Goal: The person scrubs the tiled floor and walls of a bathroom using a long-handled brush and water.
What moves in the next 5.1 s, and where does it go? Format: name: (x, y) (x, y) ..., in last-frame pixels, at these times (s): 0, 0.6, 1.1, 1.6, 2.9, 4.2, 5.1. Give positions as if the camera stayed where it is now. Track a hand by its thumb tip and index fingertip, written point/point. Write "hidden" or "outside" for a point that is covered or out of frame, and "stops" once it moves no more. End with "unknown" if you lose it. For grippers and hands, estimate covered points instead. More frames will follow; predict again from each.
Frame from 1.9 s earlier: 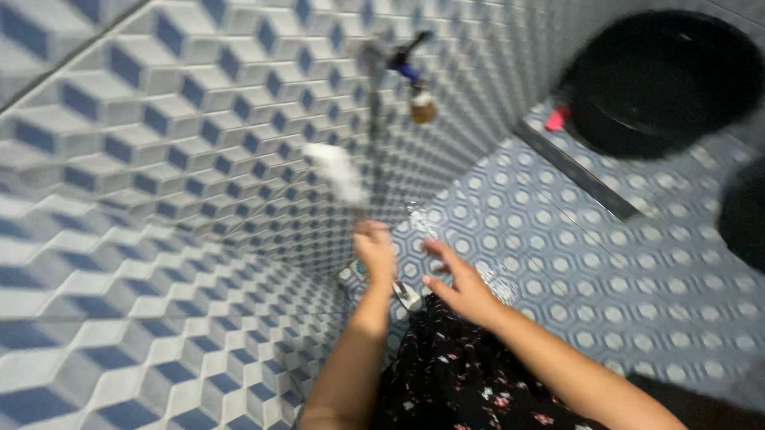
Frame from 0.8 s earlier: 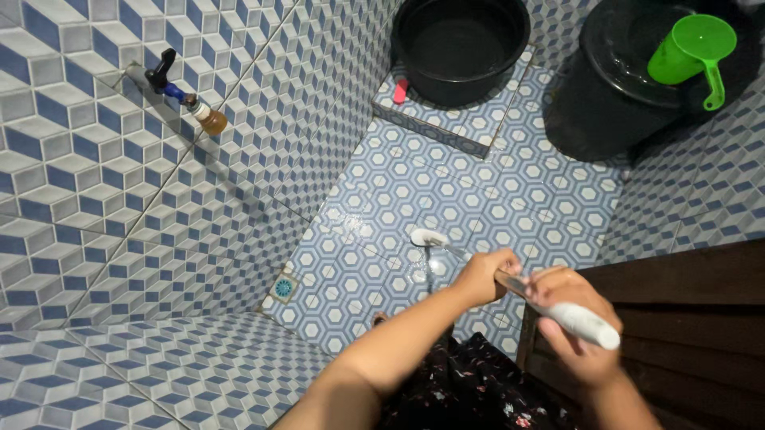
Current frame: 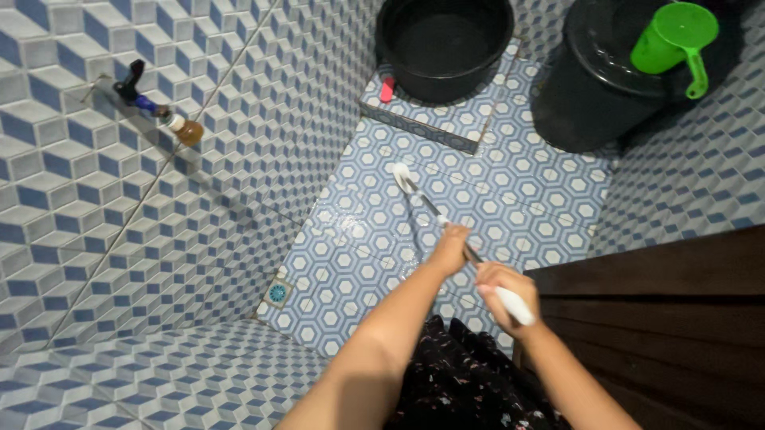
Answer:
long-handled scrub brush with white grip: (460, 245) (478, 249) (532, 207) (466, 130) (496, 47) (479, 60) (537, 47)
left hand: (475, 250)/(475, 236) (480, 255)/(483, 251) (523, 222)/(536, 209) (462, 150)/(469, 130) (498, 52)/(498, 51) (480, 86)/(479, 83) (529, 83)/(524, 78)
right hand: (481, 285)/(489, 293) (503, 285)/(511, 290) (568, 204)/(577, 218) (490, 130)/(501, 135) outside (518, 36)/(523, 41) (584, 2)/(582, 9)

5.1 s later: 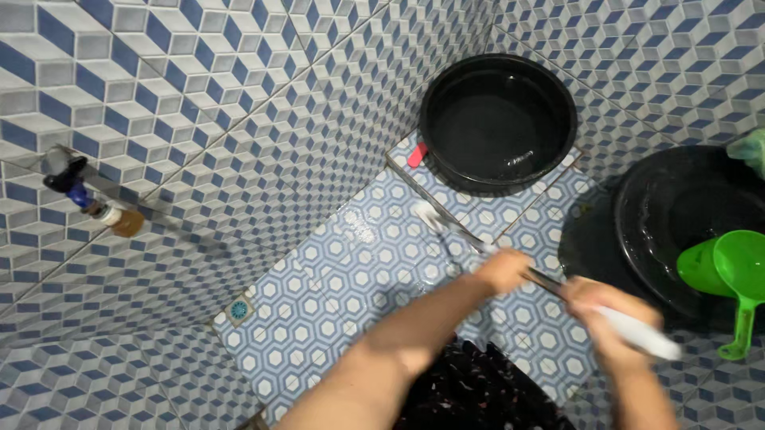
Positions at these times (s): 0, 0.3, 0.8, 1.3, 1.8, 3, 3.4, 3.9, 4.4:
long-handled scrub brush with white grip: (534, 277) (504, 276) (440, 249) (433, 257) (493, 322) (408, 311) (487, 404) (415, 358) (413, 368)
left hand: (523, 282)/(521, 274) (501, 279)/(505, 271) (448, 247)/(446, 247) (446, 259)/(446, 255) (495, 324)/(495, 318) (423, 305)/(420, 303) (488, 394)/(493, 385) (422, 344)/(425, 341) (419, 350)/(420, 347)
right hand: (581, 313)/(578, 313) (533, 311)/(541, 316) (474, 275)/(477, 281) (456, 286)/(460, 294) (534, 378)/(536, 388) (418, 372)/(426, 381) outside (423, 429)/outside outside

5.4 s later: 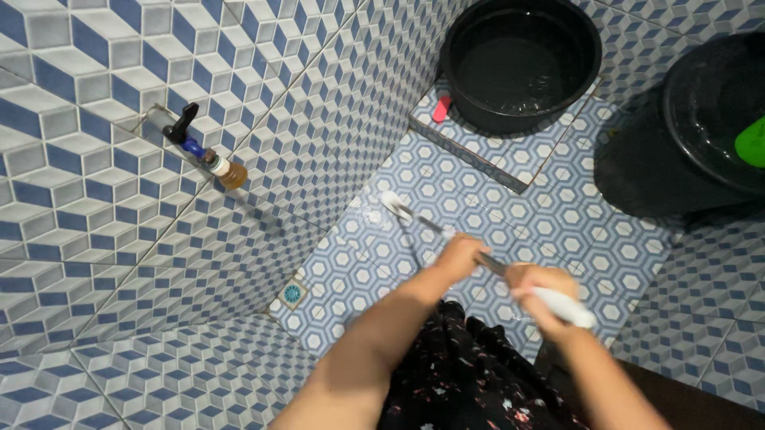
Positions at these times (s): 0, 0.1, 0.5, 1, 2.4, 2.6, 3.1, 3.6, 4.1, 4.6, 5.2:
long-handled scrub brush with white grip: (484, 258) (525, 274) (489, 260) (558, 291) (514, 301) (529, 325) (482, 327) (413, 321) (477, 389) (402, 362) (369, 359)
left hand: (481, 259)/(488, 252) (513, 274)/(525, 262) (481, 263)/(489, 253) (546, 295)/(557, 282) (502, 303)/(515, 290) (514, 324)/(523, 313) (477, 318)/(482, 307) (422, 305)/(421, 304) (476, 364)/(482, 355) (407, 341)/(414, 331) (384, 337)/(383, 338)
right hand: (512, 291)/(521, 298) (565, 301)/(573, 313) (514, 290)/(526, 296) (634, 321)/(641, 332) (568, 341)/(576, 350) (591, 369)/(596, 376) (520, 375)/(531, 380) (439, 373)/(451, 377) outside (415, 429)/outside outside

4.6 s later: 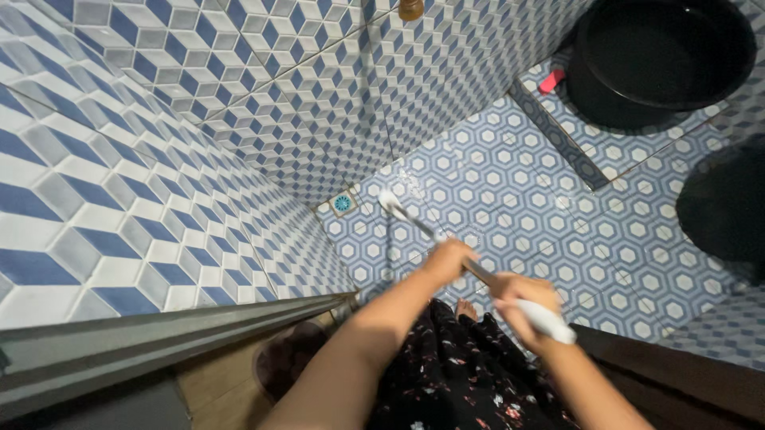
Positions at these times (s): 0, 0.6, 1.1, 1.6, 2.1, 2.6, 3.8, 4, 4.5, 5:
long-handled scrub brush with white grip: (472, 266) (436, 259) (497, 294) (495, 309) (438, 305) (474, 342) (430, 309) (476, 332) (434, 288) (442, 289)
left hand: (466, 266)/(477, 259) (444, 257)/(444, 256) (485, 287)/(499, 279) (488, 300)/(497, 294) (443, 290)/(439, 292) (470, 311)/(475, 300) (434, 287)/(428, 292) (481, 306)/(468, 310) (438, 278)/(440, 277) (447, 267)/(448, 271)
right hand: (496, 299)/(513, 309) (458, 307)/(467, 312) (532, 332)/(541, 340) (536, 349)/(555, 357) (468, 365)/(481, 370) (516, 392)/(530, 400) (446, 362)/(461, 364) (497, 388)/(513, 395) (456, 336)/(471, 342) (461, 336)/(471, 343)

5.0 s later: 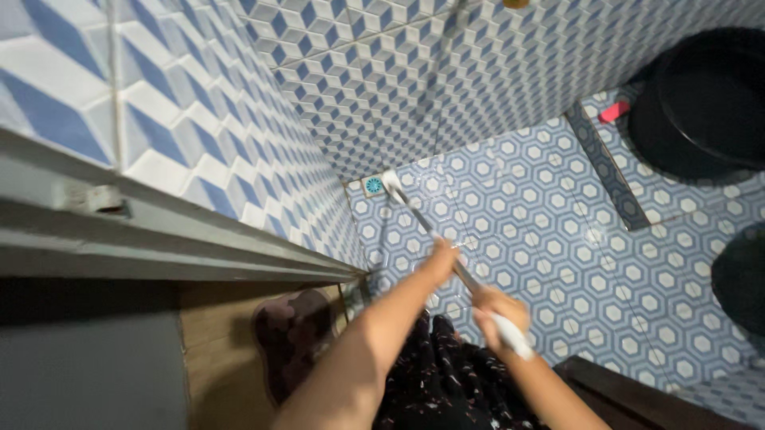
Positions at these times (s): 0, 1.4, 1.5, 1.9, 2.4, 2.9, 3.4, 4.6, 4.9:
long-handled scrub brush with white grip: (458, 268) (560, 349) (499, 296) (545, 337) (454, 273) (466, 305) (534, 343) (535, 256) (589, 278)
left hand: (463, 253)/(463, 258) (532, 340)/(546, 335) (488, 294)/(497, 290) (517, 329)/(522, 328) (459, 274)/(461, 273) (464, 288)/(466, 280) (514, 339)/(540, 330) (518, 254)/(529, 247) (555, 278)/(576, 267)
right hand: (476, 307)/(486, 316) (615, 402)/(624, 420) (540, 340)/(550, 351) (595, 380)/(619, 395) (493, 314)/(510, 324) (503, 343)/(517, 354) (589, 390)/(611, 408) (576, 279)/(581, 290) (647, 300)/(659, 316)

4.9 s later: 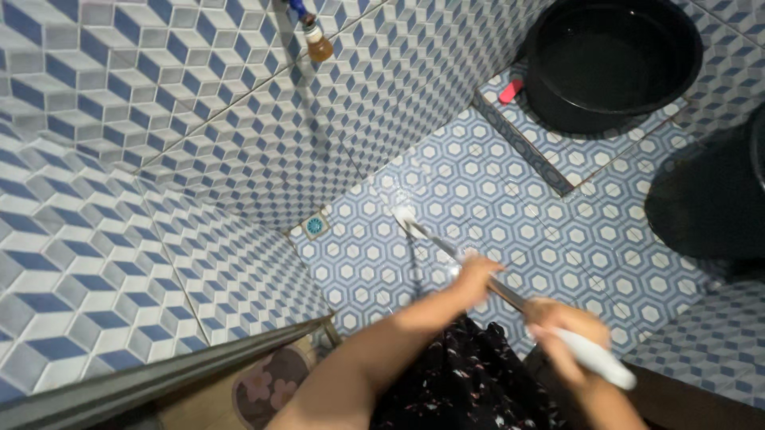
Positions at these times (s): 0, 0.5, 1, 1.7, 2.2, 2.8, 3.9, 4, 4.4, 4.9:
long-handled scrub brush with white grip: (504, 291) (466, 256) (560, 323) (567, 328) (566, 303) (545, 240) (734, 226) (699, 200) (597, 142) (491, 192)
left hand: (489, 285)/(504, 270) (456, 260)/(465, 241) (538, 318)/(539, 312) (549, 320)/(548, 317) (549, 300)/(557, 302) (537, 254)/(542, 246) (687, 239)/(706, 230) (658, 211)/(676, 202) (582, 157)/(581, 156) (492, 195)/(489, 198)
right hand: (535, 326)/(547, 340) (490, 297)/(499, 303) (605, 371)/(614, 384) (619, 382)/(622, 394) (603, 350)/(603, 363) (566, 272)/(570, 280) outside outside (650, 150)/(666, 155) (523, 213)/(545, 215)

